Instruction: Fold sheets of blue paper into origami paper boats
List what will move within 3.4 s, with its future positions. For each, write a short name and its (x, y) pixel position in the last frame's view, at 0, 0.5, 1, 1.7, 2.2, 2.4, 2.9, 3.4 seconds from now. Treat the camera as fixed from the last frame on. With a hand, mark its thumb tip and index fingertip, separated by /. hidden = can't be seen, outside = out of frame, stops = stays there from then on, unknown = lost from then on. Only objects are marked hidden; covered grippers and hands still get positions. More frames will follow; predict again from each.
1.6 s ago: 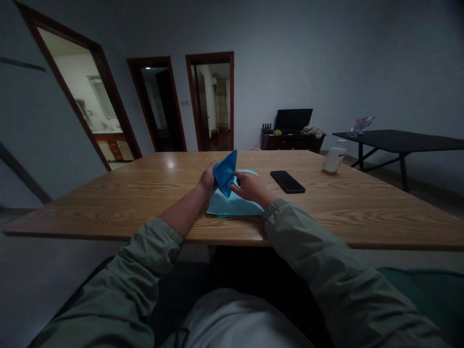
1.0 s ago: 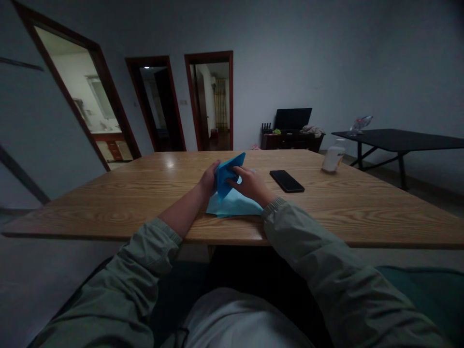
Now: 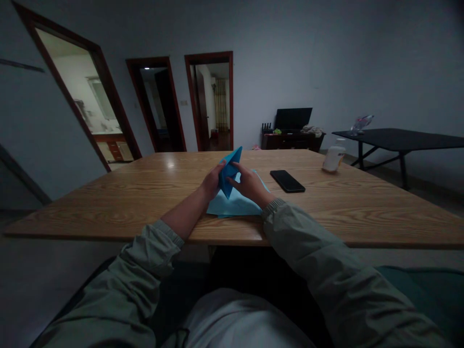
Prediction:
blue origami paper boat: (229, 172) (229, 173) (229, 176) (228, 175) (228, 175) (228, 174) (219, 165) (222, 164)
left hand: (224, 161)/(232, 163) (222, 160)/(231, 164) (227, 164)/(230, 164) (227, 164)/(227, 162) (229, 166)/(233, 162) (233, 168)/(230, 159) (223, 159)/(212, 150) (207, 154)/(211, 157)
right hand: (228, 179)/(232, 163) (230, 178)/(229, 167) (228, 185)/(229, 172) (229, 183)/(228, 166) (229, 180)/(227, 170) (231, 180)/(229, 174) (228, 176)/(230, 164) (239, 175)/(236, 172)

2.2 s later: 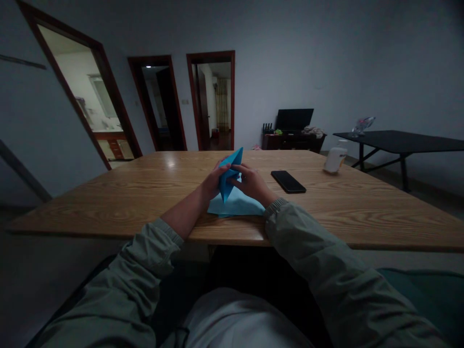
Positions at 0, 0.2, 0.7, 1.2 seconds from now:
blue origami paper boat: (229, 174) (229, 174) (220, 164) (224, 163)
left hand: (231, 165)/(235, 161) (235, 167)/(232, 158) (225, 157)/(213, 149) (208, 152)/(213, 156)
right hand: (231, 179)/(229, 169) (233, 179)/(230, 173) (229, 175)/(232, 163) (240, 174)/(238, 171)

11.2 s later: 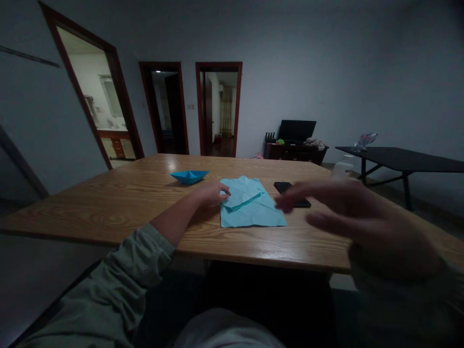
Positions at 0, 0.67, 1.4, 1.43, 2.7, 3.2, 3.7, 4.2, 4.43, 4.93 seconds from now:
light blue creased, folded paper: (241, 194) (244, 195) (244, 195) (245, 195) (247, 186) (244, 182) (236, 172) (242, 170) (250, 174) (250, 176)
left hand: (227, 198)/(230, 197) (232, 214)/(234, 205) (232, 214)/(233, 203) (232, 212)/(233, 203) (229, 172)/(226, 171) (225, 164)/(225, 167) (233, 163)/(228, 158) (226, 166)/(224, 166) (233, 178)/(230, 171) (241, 184)/(241, 170)

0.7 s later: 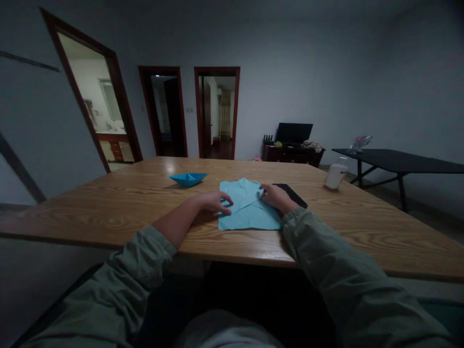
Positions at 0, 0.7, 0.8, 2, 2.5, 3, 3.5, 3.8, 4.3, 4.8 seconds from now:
light blue creased, folded paper: (241, 196) (242, 196) (242, 196) (244, 188) (241, 183) (234, 173) (239, 172) (247, 175) (246, 178) (243, 179)
left hand: (230, 215)/(232, 206) (230, 214)/(231, 204) (230, 213)/(231, 204) (227, 174)/(224, 173) (223, 166)/(223, 169) (230, 165)/(226, 160) (223, 169)/(222, 168) (231, 180)/(227, 173) (238, 186)/(238, 172) (239, 177)/(239, 166)
right hand: (263, 196)/(260, 190) (264, 195)/(264, 195) (264, 195)/(265, 195) (266, 171)/(263, 176) (262, 169)/(261, 176) (239, 181)/(235, 173) (256, 176)/(258, 176) (263, 173)/(265, 173) (261, 169)/(261, 171) (243, 182)/(244, 165)

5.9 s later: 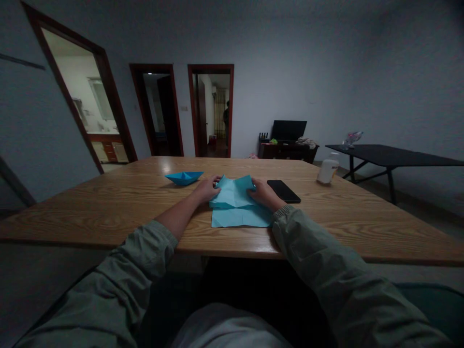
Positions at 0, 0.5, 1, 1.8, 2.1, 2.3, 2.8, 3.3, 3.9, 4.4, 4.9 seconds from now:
light blue creased, folded paper: (234, 191) (234, 195) (235, 191) (237, 191) (236, 192) (236, 194) (233, 203) stops
flat light blue paper sheets: (241, 214) (241, 214) (241, 214) (238, 211) (236, 211) (233, 211) (233, 209) (232, 210) (235, 212) stops
left hand: (221, 191)/(224, 180) (223, 192)/(226, 184) (211, 185)/(212, 184) (232, 204)/(233, 198) (229, 200)/(233, 193) (226, 199)/(230, 197) (228, 198)/(231, 196) (228, 211)/(231, 199) (219, 199)/(223, 198) (220, 200)/(216, 195) (220, 201)/(225, 199)
right hand: (249, 191)/(247, 182) (248, 190)/(245, 190) (257, 188)/(252, 186) (244, 194)/(243, 191) (244, 197)/(242, 188) (244, 197)/(242, 190) (239, 203)/(236, 198) (245, 210)/(239, 200) (248, 199)/(244, 199) (252, 198)/(247, 195) (248, 202)/(240, 193)

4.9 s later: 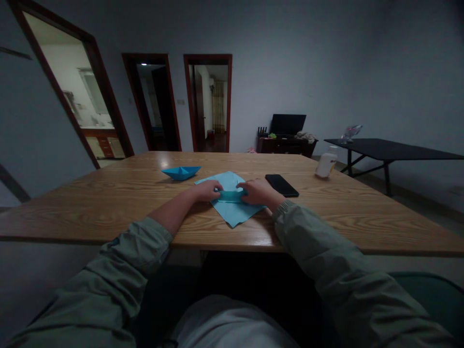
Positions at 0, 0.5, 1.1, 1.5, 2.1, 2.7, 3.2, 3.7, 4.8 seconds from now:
light blue creased, folded paper: (231, 194) (229, 193) (231, 192) (236, 193) (236, 194) (236, 186) (238, 177) (231, 178) (230, 188)
left hand: (217, 195)/(222, 194) (217, 191)/(214, 189) (218, 193)/(220, 191) (217, 194)/(218, 192) (220, 192)/(221, 188) unknown
right hand: (245, 196)/(238, 188) (241, 196)/(240, 195) (245, 193)/(240, 187) (261, 193)/(261, 191) (256, 193)/(252, 189) (249, 188)/(253, 191) (237, 176)/(238, 177) (247, 172)/(247, 168) (249, 190)/(247, 189)

